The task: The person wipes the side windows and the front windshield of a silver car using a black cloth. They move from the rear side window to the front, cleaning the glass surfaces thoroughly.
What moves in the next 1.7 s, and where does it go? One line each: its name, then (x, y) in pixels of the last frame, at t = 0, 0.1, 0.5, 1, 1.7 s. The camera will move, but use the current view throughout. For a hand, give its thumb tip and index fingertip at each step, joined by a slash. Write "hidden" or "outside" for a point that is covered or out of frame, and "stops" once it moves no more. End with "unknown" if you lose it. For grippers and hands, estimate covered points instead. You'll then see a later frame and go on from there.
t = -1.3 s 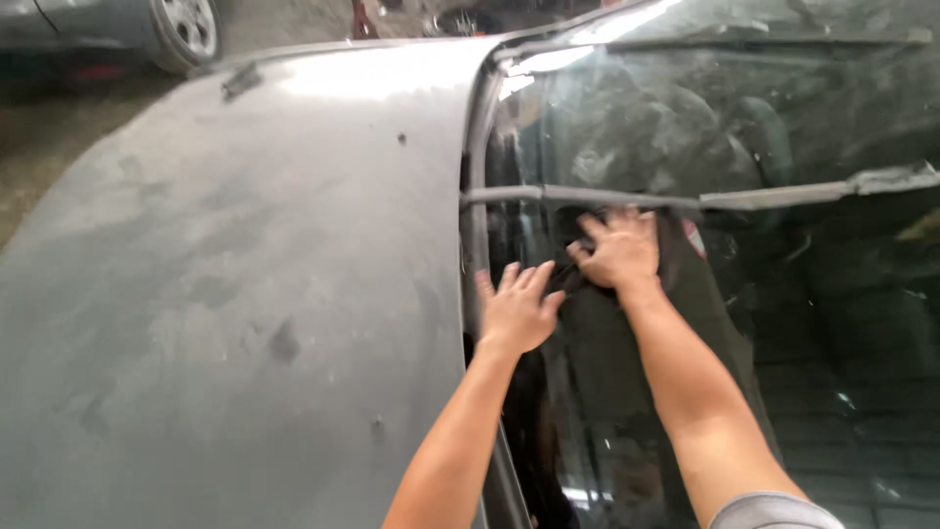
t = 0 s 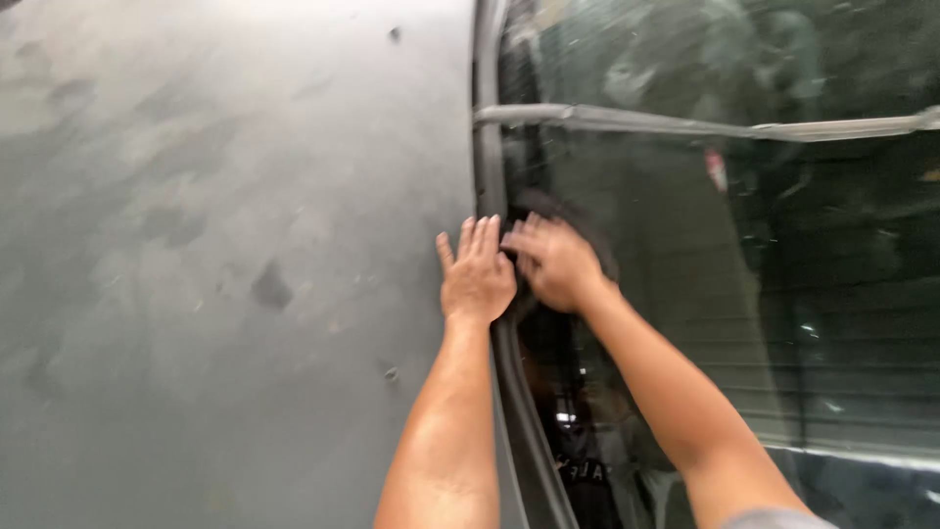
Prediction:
black cloth: (561, 247) (580, 267) (551, 244) (564, 238) (655, 198)
left hand: (500, 258)/(495, 218) (501, 257)/(499, 220) (500, 263)/(494, 221) (492, 257)/(475, 217) (490, 251)/(473, 216)
right hand: (519, 255)/(507, 243) (557, 281)/(545, 259) (509, 258)/(508, 244) (550, 247)/(535, 228) (611, 187)/(625, 165)

